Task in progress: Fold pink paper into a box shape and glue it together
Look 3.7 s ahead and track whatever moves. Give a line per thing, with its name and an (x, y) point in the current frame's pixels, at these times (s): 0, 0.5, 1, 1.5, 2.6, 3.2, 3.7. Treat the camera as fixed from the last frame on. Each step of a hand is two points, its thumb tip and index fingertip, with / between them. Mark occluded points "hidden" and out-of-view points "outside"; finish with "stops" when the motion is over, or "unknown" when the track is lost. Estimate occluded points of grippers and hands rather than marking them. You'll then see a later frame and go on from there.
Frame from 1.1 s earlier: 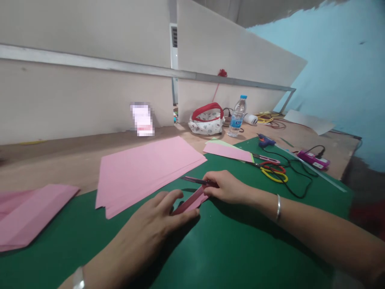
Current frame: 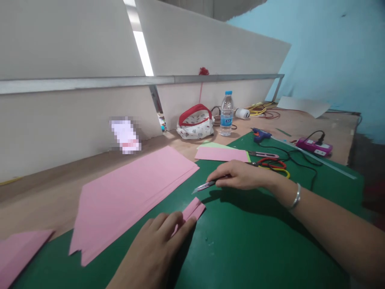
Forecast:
slim dark craft knife: (208, 185) (217, 191) (219, 187) (216, 197) (215, 201) (215, 199) (221, 181)
right hand: (215, 187)/(205, 188) (225, 191)/(219, 191) (226, 190)/(231, 190) (224, 197)/(218, 193) (223, 200)/(215, 199) (225, 197)/(218, 199) (229, 182)/(229, 185)

